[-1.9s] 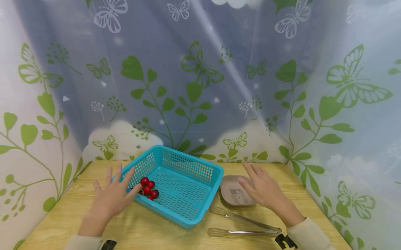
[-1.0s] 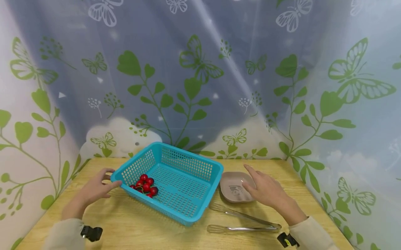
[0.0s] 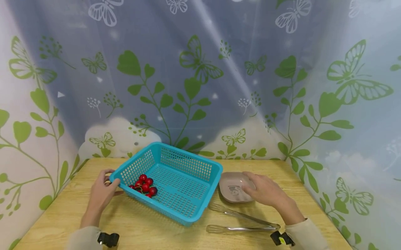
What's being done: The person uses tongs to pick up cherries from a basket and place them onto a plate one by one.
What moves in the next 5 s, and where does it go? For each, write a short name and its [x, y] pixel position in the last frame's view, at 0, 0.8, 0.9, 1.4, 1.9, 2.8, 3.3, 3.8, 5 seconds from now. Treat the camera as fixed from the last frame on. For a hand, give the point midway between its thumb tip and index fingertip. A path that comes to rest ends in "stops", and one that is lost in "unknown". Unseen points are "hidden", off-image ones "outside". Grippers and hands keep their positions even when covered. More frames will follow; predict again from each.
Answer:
metal tongs: [244, 222] [244, 222] [244, 222] [244, 222] [243, 223] [241, 221] [239, 214] [243, 203] [244, 183]
right hand: [239, 177] [239, 199] [238, 201] [237, 211] [238, 219] [237, 218] [235, 210] [242, 199] [242, 180]

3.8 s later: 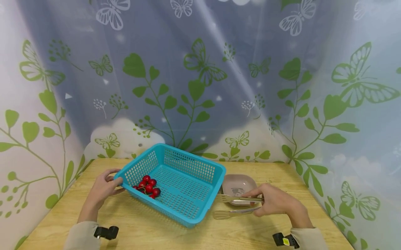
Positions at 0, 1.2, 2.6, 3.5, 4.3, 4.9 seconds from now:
metal tongs: [246, 206] [247, 185] [192, 164] [173, 163] [166, 168] [167, 170]
right hand: [246, 201] [245, 183] [196, 163] [179, 161] [170, 165] [171, 168]

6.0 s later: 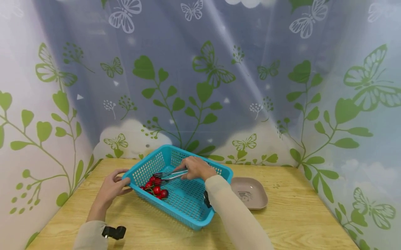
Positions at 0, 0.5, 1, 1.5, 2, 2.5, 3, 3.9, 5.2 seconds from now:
metal tongs: [173, 176] [175, 167] [176, 163] [191, 166] [203, 170] [224, 177] [246, 179] [261, 182] [262, 188]
red cherry: [158, 181] [158, 171] [158, 167] [171, 169] [182, 173] [202, 178] [222, 176] [239, 178] [243, 184]
right hand: [179, 173] [181, 166] [183, 161] [197, 164] [208, 169] [228, 177] [248, 180] [264, 183] [264, 187]

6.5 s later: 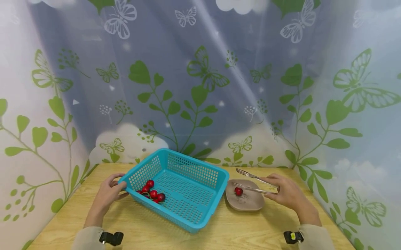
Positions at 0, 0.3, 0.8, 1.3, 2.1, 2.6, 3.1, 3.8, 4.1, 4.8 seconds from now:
metal tongs: [259, 185] [258, 181] [245, 174] [230, 174] [198, 169] [179, 163] [165, 167] [165, 173] [164, 176] [165, 178]
right hand: [259, 183] [257, 180] [247, 175] [232, 173] [203, 167] [186, 162] [174, 165] [171, 171] [171, 173] [172, 177]

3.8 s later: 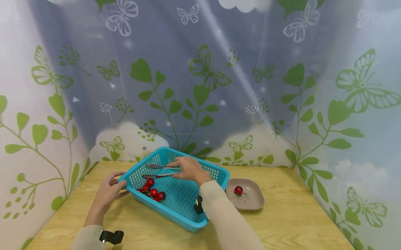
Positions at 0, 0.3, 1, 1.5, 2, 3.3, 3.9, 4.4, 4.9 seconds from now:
metal tongs: [165, 172] [164, 175] [165, 177] [165, 178] [165, 179] [170, 168] [174, 164] [185, 164] [197, 166]
red cherry: [150, 182] [150, 182] [150, 182] [150, 183] [150, 183] [151, 170] [154, 167] [163, 167] [175, 167]
right hand: [171, 170] [171, 172] [172, 175] [172, 176] [172, 176] [176, 166] [182, 164] [191, 164] [203, 165]

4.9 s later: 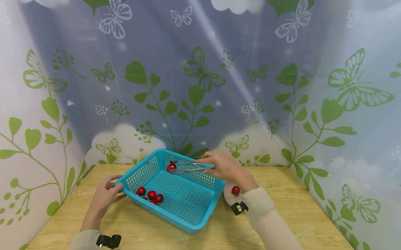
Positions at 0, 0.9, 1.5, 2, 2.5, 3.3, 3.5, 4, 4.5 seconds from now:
metal tongs: [193, 167] [221, 170] [249, 176] [259, 181] [264, 186] [264, 192] [264, 192] [261, 181] [247, 174]
red cherry: [172, 168] [199, 170] [224, 172] [235, 179] [242, 184] [244, 191] stops
right hand: [199, 166] [227, 170] [251, 175] [261, 181] [265, 185] [265, 191] [266, 191] [262, 180] [248, 174]

